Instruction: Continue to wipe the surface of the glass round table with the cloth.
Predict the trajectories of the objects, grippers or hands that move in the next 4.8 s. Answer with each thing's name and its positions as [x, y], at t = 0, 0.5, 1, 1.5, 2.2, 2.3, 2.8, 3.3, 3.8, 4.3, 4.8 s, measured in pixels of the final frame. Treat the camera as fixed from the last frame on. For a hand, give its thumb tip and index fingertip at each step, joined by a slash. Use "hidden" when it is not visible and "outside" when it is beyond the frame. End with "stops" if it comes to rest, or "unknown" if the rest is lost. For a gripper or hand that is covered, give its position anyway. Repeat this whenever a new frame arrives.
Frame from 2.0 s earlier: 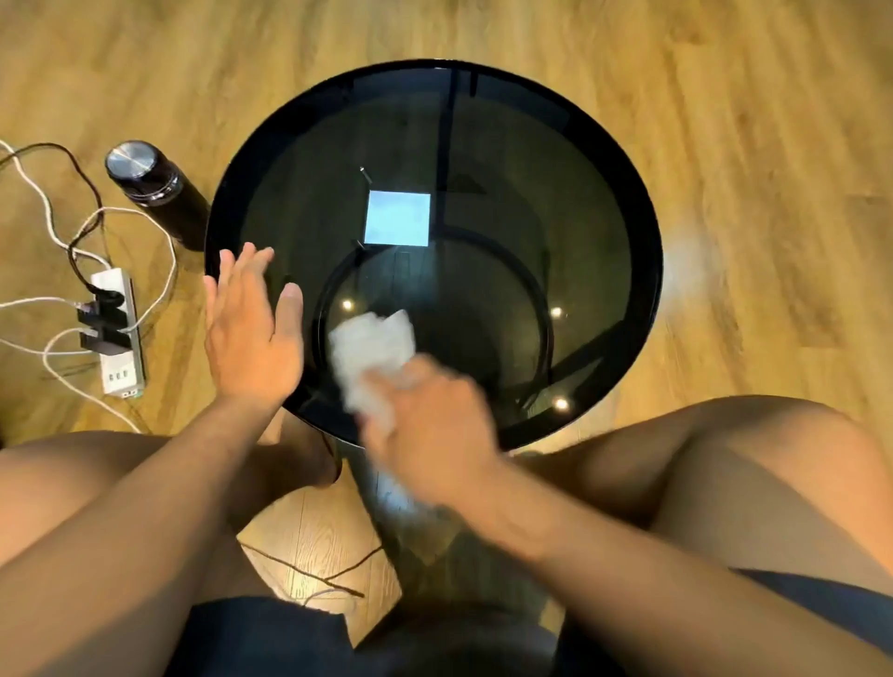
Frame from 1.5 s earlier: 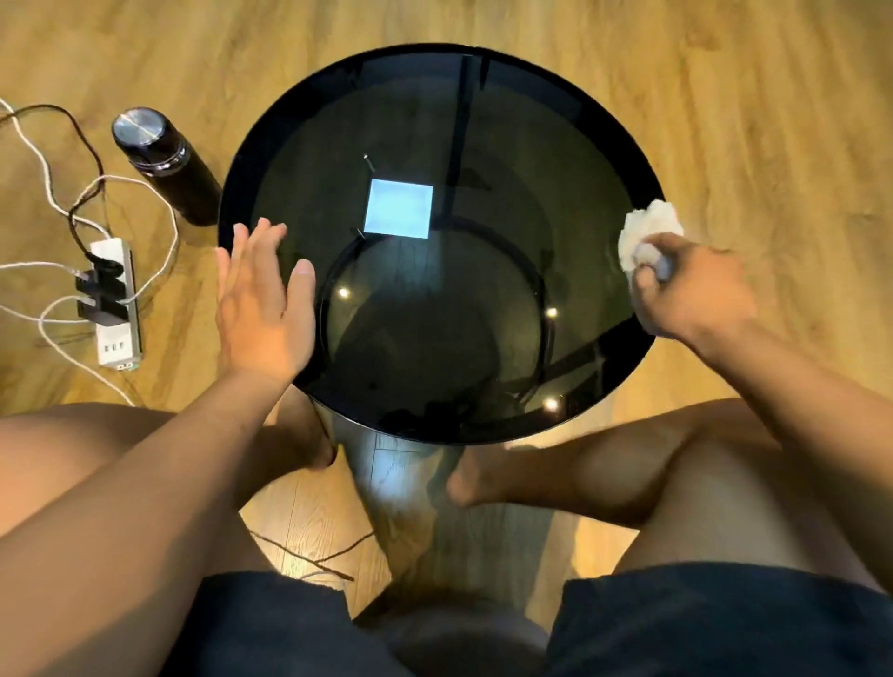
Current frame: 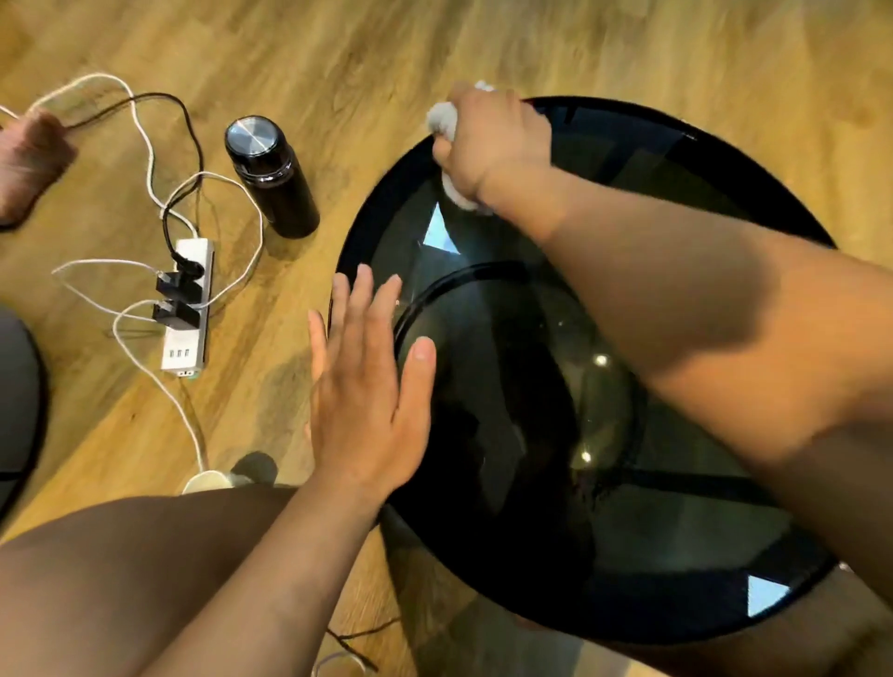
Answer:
light gray cloth: [449, 140] [816, 286] [425, 468] [511, 139] [643, 137] [537, 297] [790, 170] [513, 433] [477, 408] [762, 149] [461, 569]
left hand: [415, 337]/[395, 276] [396, 333]/[374, 278] [351, 329]/[344, 285] [364, 330]/[348, 277] [369, 332]/[349, 277] [368, 331]/[349, 277] [365, 328]/[346, 280] [368, 332]/[349, 283] [370, 335]/[352, 280] [380, 334]/[359, 277] [386, 341]/[371, 293]
right hand: [463, 134]/[465, 116] [848, 305]/[856, 310] [425, 494]/[434, 460] [499, 150]/[516, 144] [629, 171]/[642, 166] [561, 296]/[558, 273] [792, 215]/[803, 204] [554, 457]/[537, 421] [523, 491]/[506, 444] [781, 182]/[791, 168] [515, 610]/[489, 549]

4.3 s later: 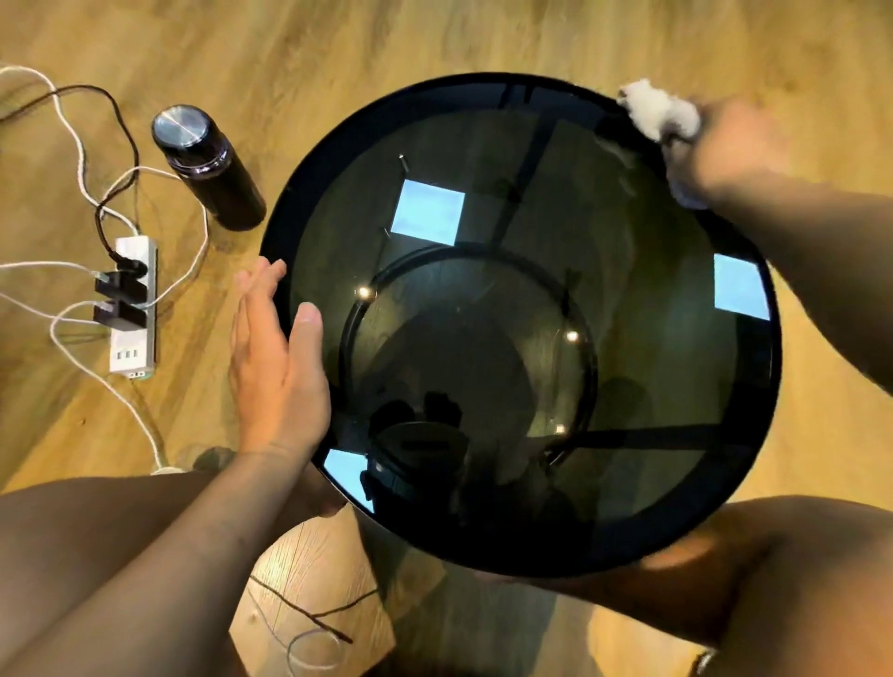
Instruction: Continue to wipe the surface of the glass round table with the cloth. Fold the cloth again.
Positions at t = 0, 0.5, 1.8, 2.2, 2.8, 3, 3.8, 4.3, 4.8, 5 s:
light gray cloth: [664, 119] [387, 523] outside outside outside outside outside outside outside [833, 515]
left hand: [299, 311]/[278, 258] [303, 317]/[290, 273] outside outside/[724, 615] outside/[395, 625] outside outside/[535, 595] outside outside [774, 489]/[789, 474]
right hand: [681, 149]/[692, 136] [437, 554]/[414, 503] outside outside/[699, 660] outside/[802, 545] outside/[811, 516] [737, 593]/[749, 513] outside/[804, 675] outside [874, 542]/[866, 527]

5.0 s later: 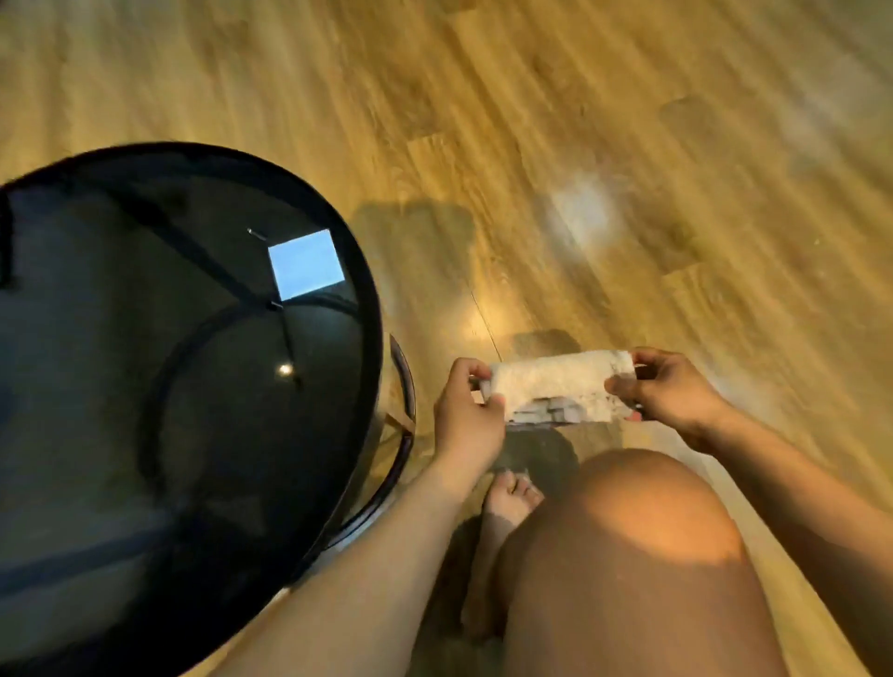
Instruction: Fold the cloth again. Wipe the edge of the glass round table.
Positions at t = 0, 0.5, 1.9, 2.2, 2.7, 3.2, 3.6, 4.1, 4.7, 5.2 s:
light gray cloth: [561, 387] [532, 315] [319, 170] [409, 365] [407, 304] [201, 113] [203, 125] [138, 135] outside outside
left hand: [495, 398]/[494, 379] [539, 371]/[520, 330] [313, 237]/[296, 198] [314, 239]/[303, 197] [276, 222]/[262, 192] [165, 278]/[95, 195] [162, 277]/[85, 191] outside outside outside
right hand: [612, 385]/[607, 374] [539, 299]/[525, 286] [346, 204]/[331, 193] [407, 364]/[406, 340] [381, 318]/[371, 326] [201, 140]/[201, 140] [144, 111]/[185, 166] [64, 133]/[156, 167] outside outside

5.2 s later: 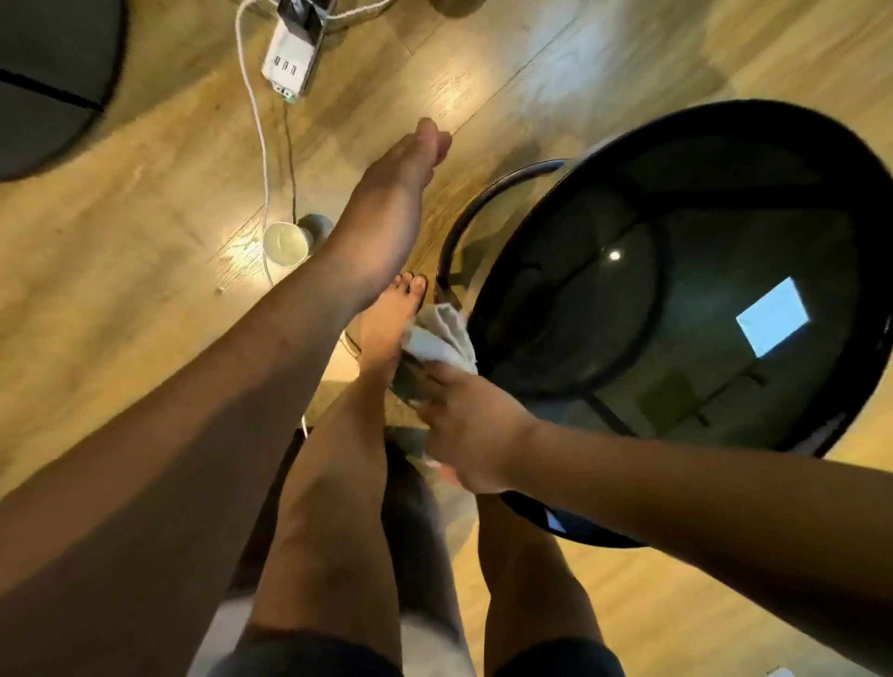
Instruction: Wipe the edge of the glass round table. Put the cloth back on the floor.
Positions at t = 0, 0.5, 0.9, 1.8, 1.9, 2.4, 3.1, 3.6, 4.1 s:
light gray cloth: [438, 342] [511, 221] [528, 524] [680, 537] [731, 512] [668, 542] [628, 638] [672, 568] [633, 513]
left hand: [422, 130]/[451, 140] [607, 155]/[584, 114] [651, 397]/[705, 345] [665, 491]/[770, 458] [664, 489]/[770, 458] [659, 483]/[765, 460] [701, 620]/[705, 569] [677, 576]/[681, 553] [632, 489]/[647, 488]
right hand: [445, 441]/[453, 420] [440, 351]/[425, 343] [526, 564]/[496, 567] [686, 533]/[705, 523] [748, 513]/[759, 495] [671, 534]/[681, 529] [650, 669]/[639, 623] [664, 569]/[665, 567] [621, 528]/[633, 522]

